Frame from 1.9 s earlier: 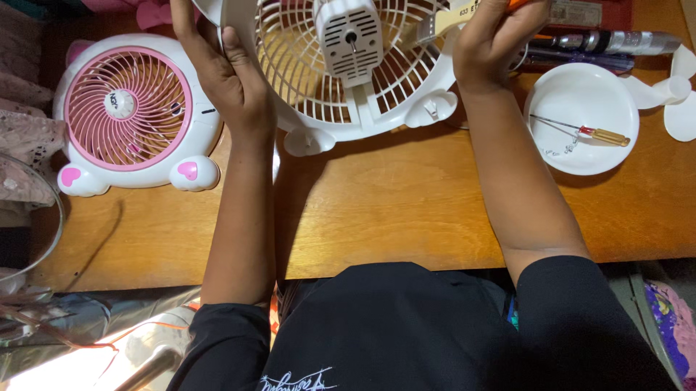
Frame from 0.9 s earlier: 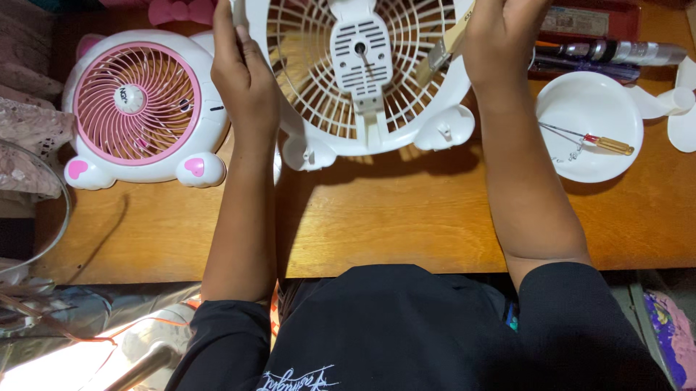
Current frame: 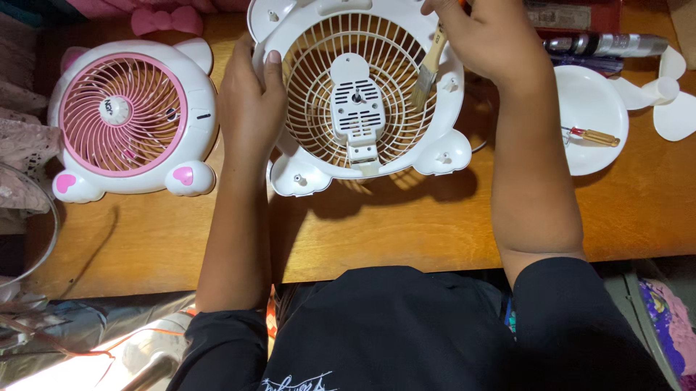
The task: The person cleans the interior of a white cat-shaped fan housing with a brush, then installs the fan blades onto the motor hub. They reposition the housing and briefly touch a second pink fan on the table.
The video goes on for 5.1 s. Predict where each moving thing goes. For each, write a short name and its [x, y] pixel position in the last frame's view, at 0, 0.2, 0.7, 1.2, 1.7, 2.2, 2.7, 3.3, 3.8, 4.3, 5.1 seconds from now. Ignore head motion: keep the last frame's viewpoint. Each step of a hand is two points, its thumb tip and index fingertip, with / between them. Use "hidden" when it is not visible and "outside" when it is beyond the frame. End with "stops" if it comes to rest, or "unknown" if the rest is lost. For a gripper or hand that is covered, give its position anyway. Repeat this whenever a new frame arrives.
wooden paintbrush with orange tip: [437, 47] [438, 39] [446, 36] [462, 55] [511, 37] [563, 32] [595, 44] [596, 32] [596, 12] [592, 10] [596, 16]
white three-blade fan propeller: [666, 90] [666, 90] [666, 90] [666, 90] [666, 90] [666, 90] [666, 90] [666, 90] [666, 90] [666, 90] outside
left hand: [271, 52]/[252, 32] [284, 52]/[255, 17] [331, 75]/[318, 31] [428, 109]/[422, 38] [483, 70]/[475, 66] [521, 55]/[515, 44] [517, 103]/[553, 27] [564, 152]/[580, 94] [593, 127]/[596, 79] [633, 103]/[621, 59] [635, 127]/[642, 86]
right hand: outside/[436, 5] outside outside/[452, 9] [519, 2]/[481, 14] [629, 1]/[588, 4] [610, 50]/[640, 3] [612, 52]/[634, 23] [622, 39]/[632, 25] [627, 22]/[638, 4] [635, 4]/outside [665, 99]/[671, 82]

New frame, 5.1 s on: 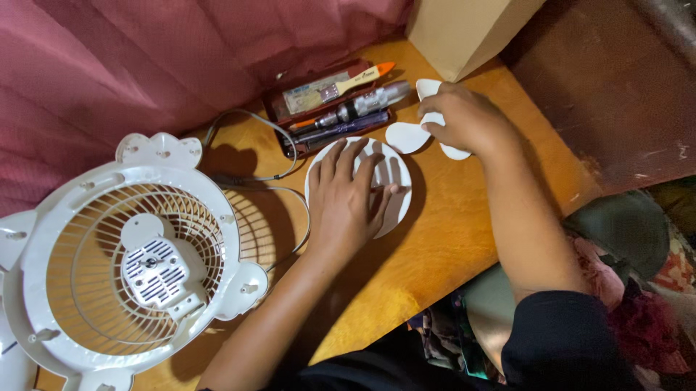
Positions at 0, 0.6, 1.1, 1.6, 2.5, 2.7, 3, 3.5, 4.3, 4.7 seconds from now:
white three-blade fan propeller: [434, 123] [353, 155] [75, 347] [11, 361] [15, 368] [25, 367] [22, 368] [44, 361] [56, 356] [53, 355]
left hand: [394, 187]/[377, 155] [377, 225]/[363, 181] [268, 302]/[233, 261] [125, 312]/[129, 299] [167, 332]/[162, 318] [154, 333]/[157, 319] [159, 330]/[154, 317] [155, 326]/[141, 335] [134, 298]/[122, 281] [147, 291]/[116, 284]
right hand: [426, 129]/[423, 114] [388, 110]/[378, 97] [225, 169]/[213, 160] [155, 259]/[135, 233] [159, 279]/[121, 269] [157, 287]/[119, 274] [148, 291]/[112, 277] [148, 297]/[122, 278] [154, 292]/[128, 267] [160, 288]/[131, 265]

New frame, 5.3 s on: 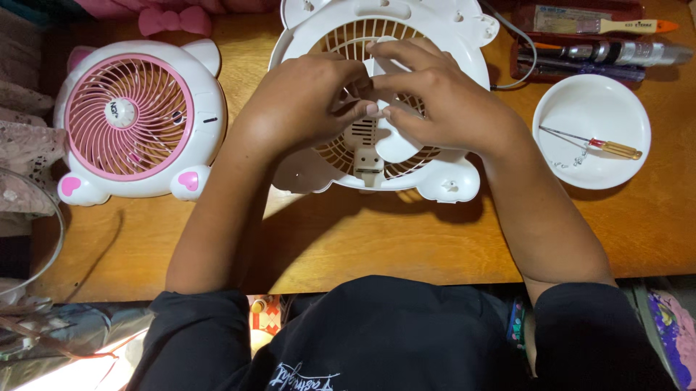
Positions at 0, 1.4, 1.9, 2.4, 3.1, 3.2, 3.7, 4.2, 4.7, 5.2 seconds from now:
left hand: [369, 108]/[357, 89] [367, 114]/[372, 86] [367, 105]/[362, 82] [358, 100]/[344, 84] [359, 116]/[375, 44] [360, 113]/[377, 38] [356, 115]/[370, 24] [360, 98]/[374, 61] [356, 102]/[375, 62] [357, 109]/[371, 57]
right hand: [389, 115]/[373, 90] [394, 112]/[385, 76] [387, 117]/[375, 78] [386, 117]/[373, 81] [386, 121]/[375, 79] [387, 119]/[376, 81] [385, 119]/[379, 81] [386, 118]/[379, 86] [384, 112]/[370, 84] [382, 119]/[374, 80]

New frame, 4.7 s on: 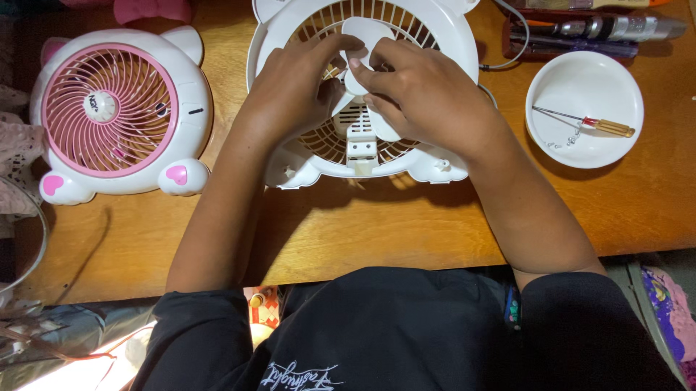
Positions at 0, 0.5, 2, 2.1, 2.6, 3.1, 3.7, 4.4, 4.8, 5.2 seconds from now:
left hand: [340, 89]/[357, 46] [342, 96]/[354, 41] [321, 33]/[314, 5] [324, 34]/[317, 9] [326, 37]/[319, 12] [331, 42]/[325, 17] [311, 85]/[326, 34] [308, 79]/[334, 28] [331, 59]/[332, 30] [322, 49]/[307, 16]
right hand: [369, 98]/[353, 69] [367, 105]/[356, 65] [377, 54]/[386, 62] [372, 62]/[381, 63] [359, 105]/[353, 66] [380, 97]/[360, 64] [381, 100]/[358, 61] stops

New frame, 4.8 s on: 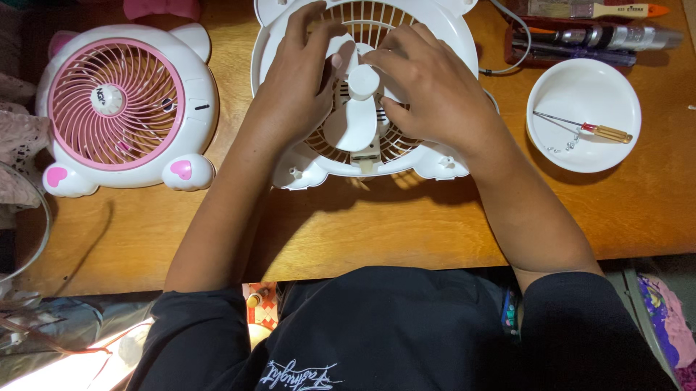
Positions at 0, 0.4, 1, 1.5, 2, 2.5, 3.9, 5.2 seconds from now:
white cat-shaped fan housing: [364, 83] [364, 83] [367, 83] [372, 81] [383, 52] [378, 34] [369, 28] [371, 27]
white three-blade fan propeller: [363, 81] [365, 79] [370, 81] [376, 81] [386, 61] [377, 37] [371, 34] [371, 38]
left hand: [339, 57]/[341, 29] [331, 47]/[318, 15] [282, 75]/[283, 15] [269, 44]/[298, 3] [267, 54]/outside [255, 40]/outside [286, 50]/[293, 34] [283, 47]/[271, 31]
right hand: [388, 100]/[368, 56] [388, 100]/[370, 57] [393, 95]/[375, 59] [401, 92]/[376, 54] [395, 58]/[386, 30] [371, 57]/[386, 24] [372, 61]/[373, 25] [415, 53]/[428, 67]

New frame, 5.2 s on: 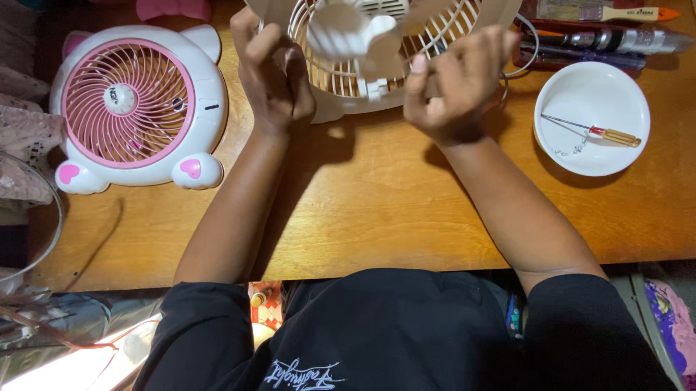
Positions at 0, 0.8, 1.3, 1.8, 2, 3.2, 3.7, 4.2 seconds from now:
white cat-shaped fan housing: [378, 27] [380, 24] [433, 14] outside outside [573, 10] [688, 70] outside
gray power cord: [534, 50] [534, 50] [534, 50] [534, 50] [515, 107] [490, 53] outside outside
left hand: [290, 47]/[279, 31] [286, 36]/outside [262, 24]/[269, 24] [400, 91]/[390, 69] [406, 83]/[413, 54] [405, 68]/[404, 45] [430, 9]/[420, 8] outside
right hand: [421, 53]/[434, 68] [463, 6]/outside outside outside outside outside unknown

